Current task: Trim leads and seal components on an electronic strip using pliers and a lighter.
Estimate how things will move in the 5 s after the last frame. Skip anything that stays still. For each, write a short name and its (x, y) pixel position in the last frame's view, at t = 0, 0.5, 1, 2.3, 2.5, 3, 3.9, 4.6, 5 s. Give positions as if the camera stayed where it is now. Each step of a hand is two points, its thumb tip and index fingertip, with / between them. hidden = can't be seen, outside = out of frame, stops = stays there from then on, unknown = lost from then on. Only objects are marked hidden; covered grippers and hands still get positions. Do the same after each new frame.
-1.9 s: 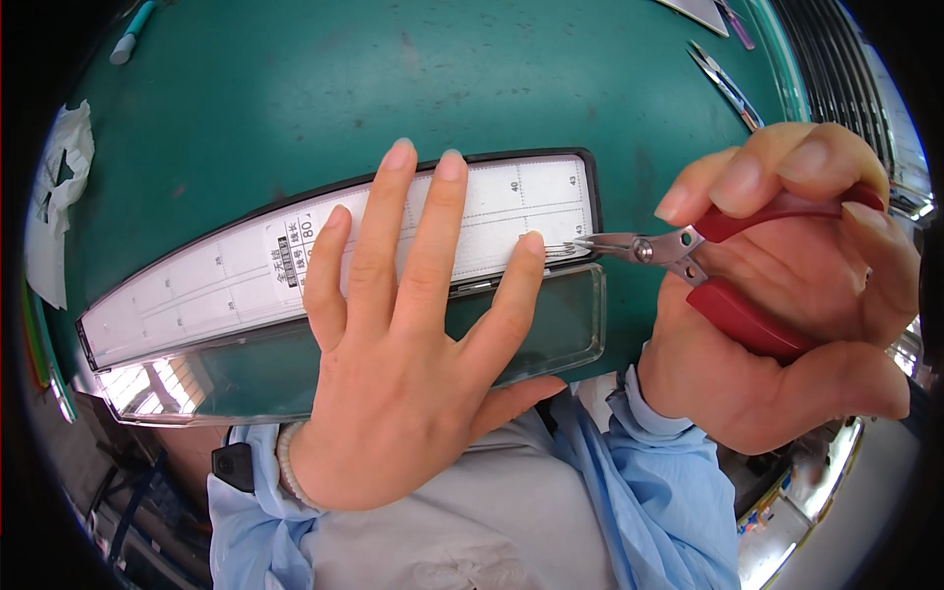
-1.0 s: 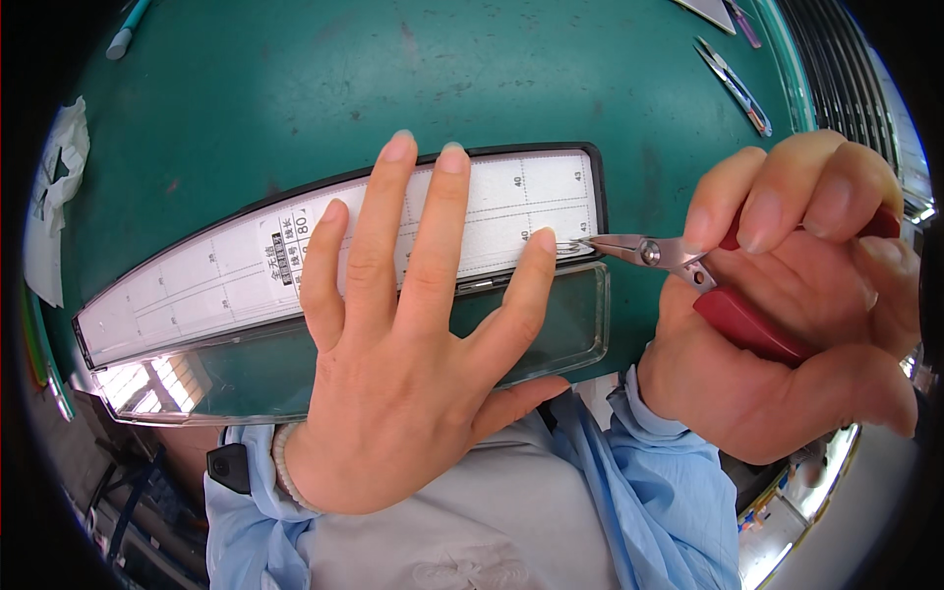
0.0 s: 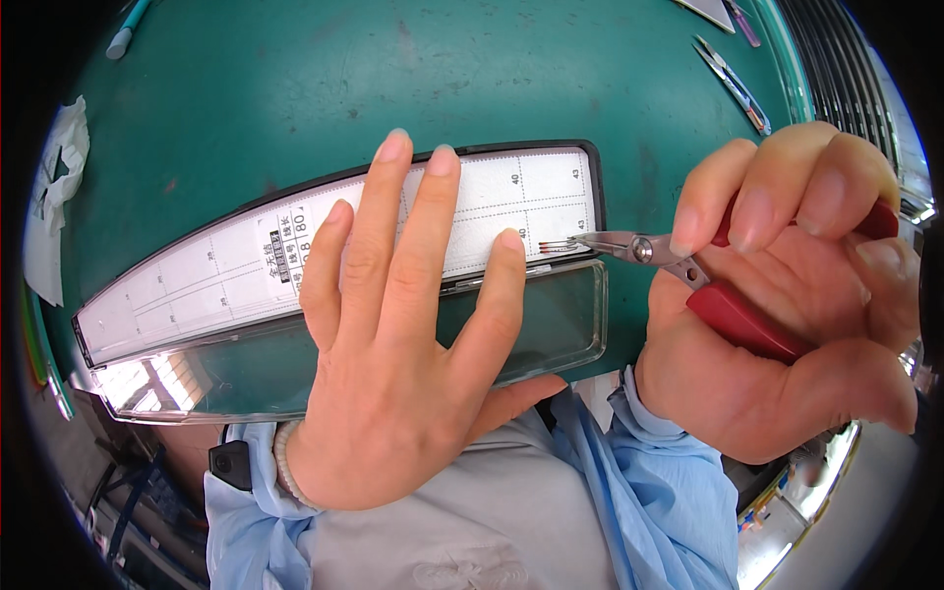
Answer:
red-handled pliers: hidden hidden (723, 271) (750, 212) stops
left hand: (521, 386)/(514, 238) (523, 383)/(515, 240) (528, 386)/(528, 241) (356, 351)/(419, 329) (387, 321)/(449, 299) (391, 320)/(444, 297) (513, 485)/(598, 463) (182, 390)/(183, 377) (271, 489)/(302, 468)

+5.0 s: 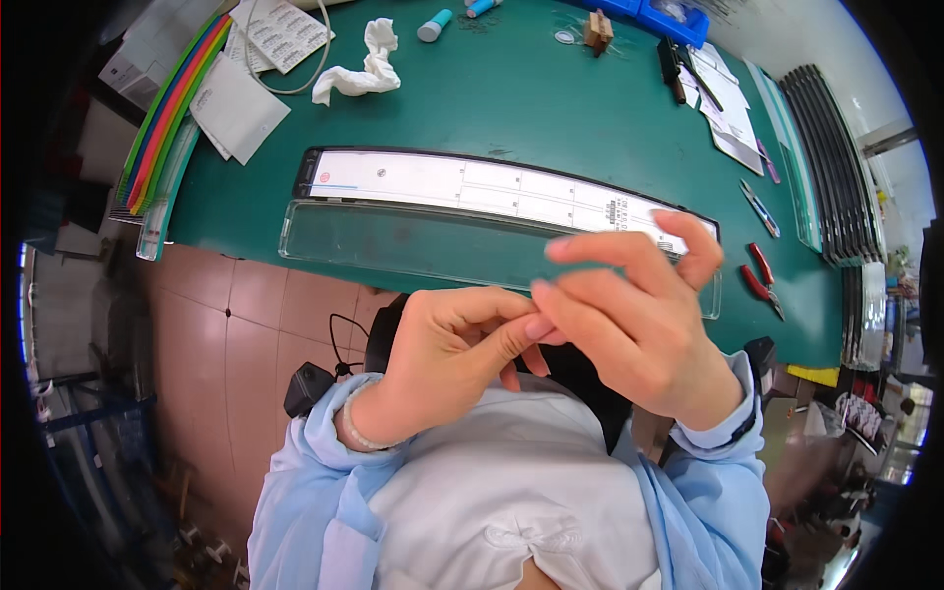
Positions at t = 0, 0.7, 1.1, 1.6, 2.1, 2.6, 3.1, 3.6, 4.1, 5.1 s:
left hand: (541, 323)/(555, 324) (506, 319)/(506, 324) (501, 338)/(500, 340) (315, 231)/(302, 230) (362, 263)/(350, 257) (366, 260)/(351, 256) (366, 261)/(351, 265) (371, 268)/(383, 229) (279, 234)/(313, 202) (283, 230)/(310, 208)
right hand: (558, 331)/(563, 301) (571, 328)/(591, 291) (521, 329)/(521, 327) (503, 214)/(501, 218) (409, 221)/(402, 220) (404, 222)/(405, 225) (404, 223)/(403, 224) (418, 227)/(408, 223) (697, 160)/(699, 154) (644, 169)/(650, 161)

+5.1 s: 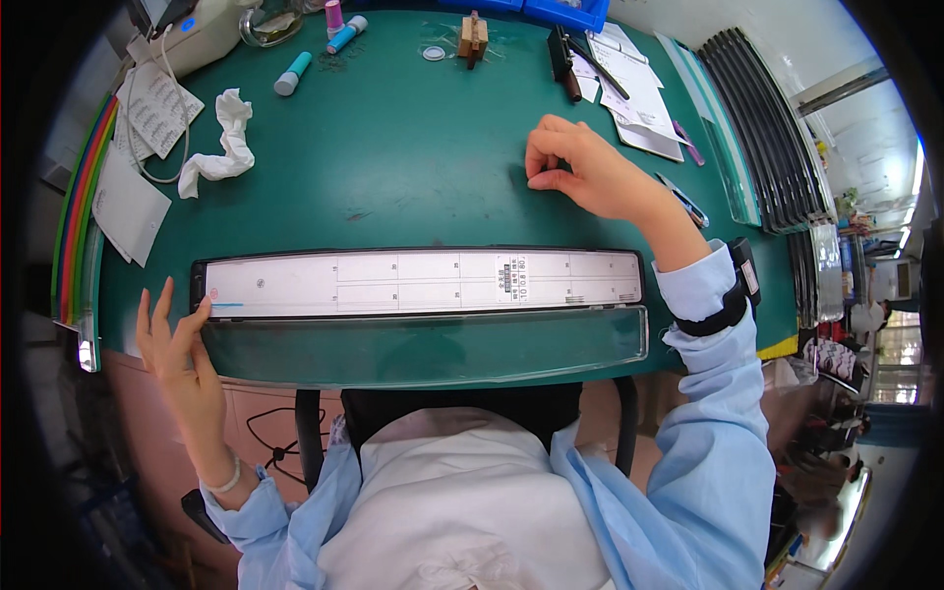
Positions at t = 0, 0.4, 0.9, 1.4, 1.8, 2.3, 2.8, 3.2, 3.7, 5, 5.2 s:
red-handled pliers: (685, 280) (685, 280) (685, 280) (698, 275) (727, 251) (660, 253) (647, 263) (652, 278) (649, 288) (641, 283) (642, 285)
left hand: (185, 330)/(203, 303) (182, 334)/(198, 303) (530, 337)/(546, 282) (562, 364)/(560, 281) (566, 384)/(556, 281) (558, 391)/(559, 285) (557, 392)/(560, 284) (560, 393)/(561, 288) (556, 395)/(561, 301) (550, 395)/(552, 295) (550, 393)/(554, 295)
right hand: (536, 182)/(540, 173) (574, 168)/(585, 162) (566, 274)/(581, 266) (680, 287)/(703, 241) (725, 258)/(747, 203) (767, 250)/(731, 187) (772, 299)/(707, 197) (781, 328)/(724, 230) (778, 320)/(710, 231) (769, 309)/(707, 232) (772, 315)/(710, 236)

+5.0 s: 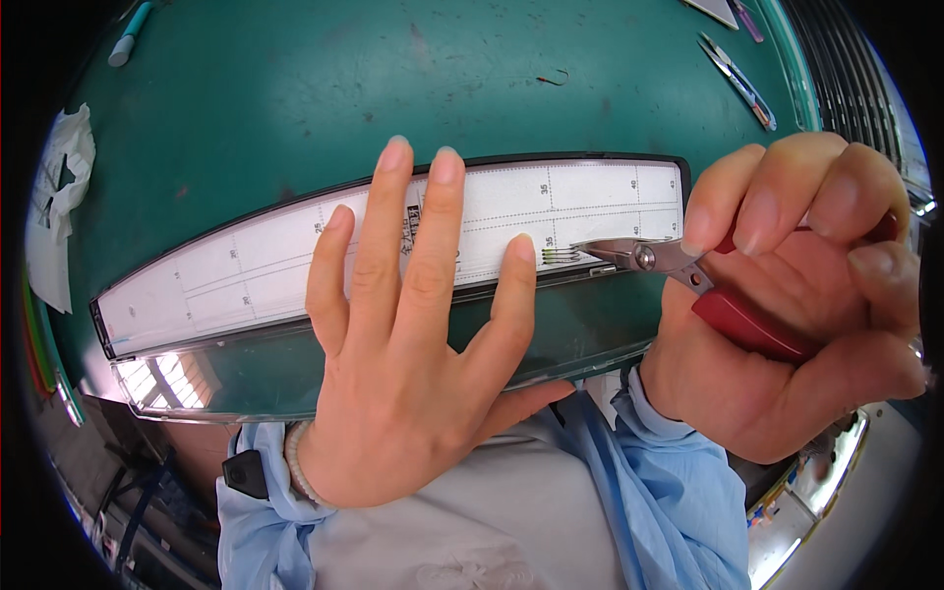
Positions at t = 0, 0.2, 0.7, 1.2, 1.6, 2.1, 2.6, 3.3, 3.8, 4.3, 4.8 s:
red-handled pliers: (708, 268) (710, 273) (728, 290) (719, 276) (735, 274) (653, 81) (765, 130) (667, 459) (650, 505) (619, 545) (592, 539)
fishing hook with thin line: (553, 80) (553, 80) (553, 80) (553, 80) (553, 80) (553, 80) (577, 285) (560, 554) (528, 580) (517, 576) (517, 565)
left hand: (531, 386)/(526, 245) (532, 385)/(531, 245) (535, 388)/(532, 249) (535, 384)/(531, 244) (532, 387)/(526, 244) (534, 369)/(504, 248) (503, 376)/(468, 259) (532, 489)/(538, 484) (512, 500)/(512, 509) (511, 495)/(515, 504) (501, 486)/(509, 499)
right hand: (901, 434)/(910, 259) (897, 443)/(913, 275) (885, 469)/(915, 276) (900, 422)/(894, 255) (899, 443)/(907, 263) (589, 81)/(587, 59) (644, 98)/(667, 87) (555, 455)/(613, 455) (557, 461)/(567, 493) (548, 468)/(559, 521) (561, 455)/(549, 504)

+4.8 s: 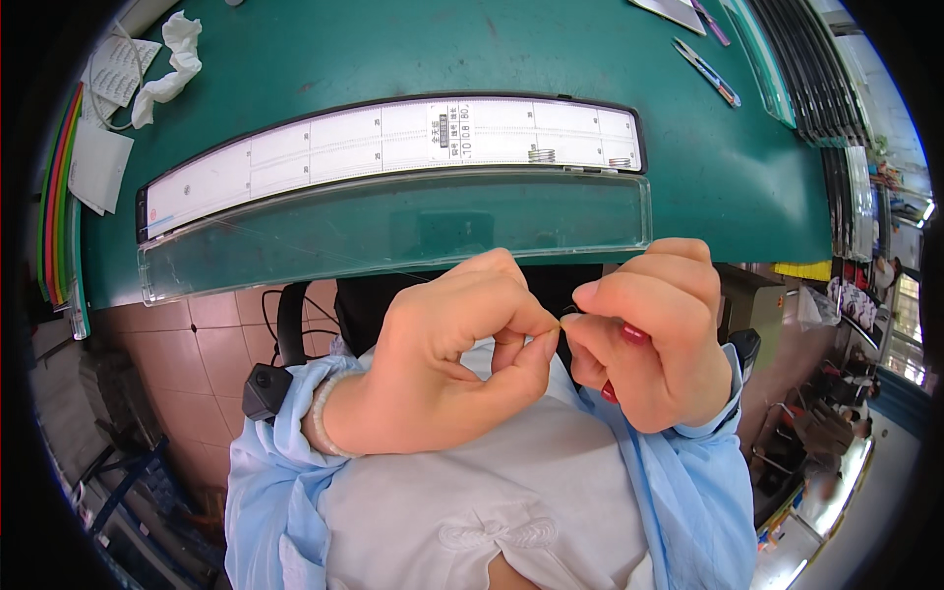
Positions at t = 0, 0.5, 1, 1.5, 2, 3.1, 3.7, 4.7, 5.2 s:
red-handled pliers: (628, 345) (739, 153) stops
blue thread snips: (710, 74) (710, 74) (710, 74) (710, 74) (773, 150) (635, 358) (626, 365) (638, 363) (627, 367)
fishing hook with thin line: (568, 311) (592, 325) (534, 290) (547, 299) (581, 339) (580, 381) stops
left hand: (532, 350)/(542, 351) (533, 346)/(570, 339) (497, 322)/(514, 312) (507, 326)/(511, 320) (534, 364)/(547, 365) (537, 392)/(554, 386) (538, 395)/(555, 389) stops
right hand: (585, 310)/(585, 295) (707, 139)/(728, 114) (713, 35)/(725, 37) (690, 50)/(710, 52) (751, 148)/(738, 142) (608, 398)/(641, 314) (602, 403)/(639, 319) (613, 401)/(650, 318) (609, 404)/(643, 322)

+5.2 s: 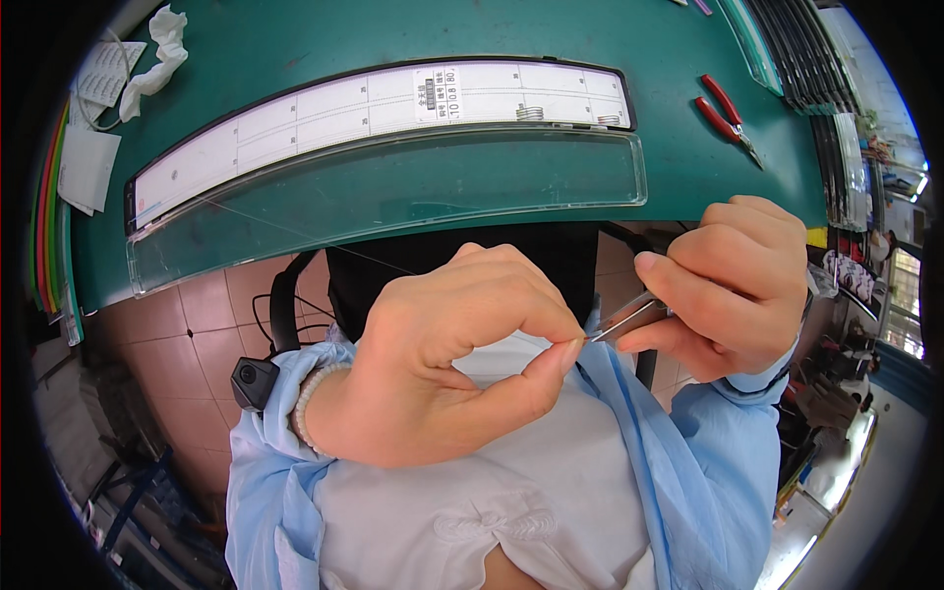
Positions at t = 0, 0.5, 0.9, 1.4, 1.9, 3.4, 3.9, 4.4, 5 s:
blue thread snips: (637, 313) (661, 308) (693, 54) (696, 35) stops
purple lighter: (702, 6) (702, 6) (702, 6) outside (775, 119) (609, 364) (603, 364) (597, 354) (746, 86)
fishing hook with thin line: (590, 338) (596, 329) (495, 218) (532, 252) (569, 288) (597, 327) (599, 325) (600, 326) (586, 322)
left hand: (543, 360)/(563, 350) (543, 348)/(568, 342) (456, 271)/(475, 244) (454, 286)/(462, 260) (501, 308)/(514, 288) (538, 352)/(558, 338) (542, 342)/(567, 334) (542, 346)/(571, 333) (530, 350)/(555, 347)
right hand: (619, 363)/(649, 270) (636, 342)/(674, 245) (677, 54)/(697, 53) outside (725, 105)/(717, 114) (638, 273)/(589, 391) (614, 295)/(574, 383) (614, 285)/(568, 366) (760, 62)/(725, 91)

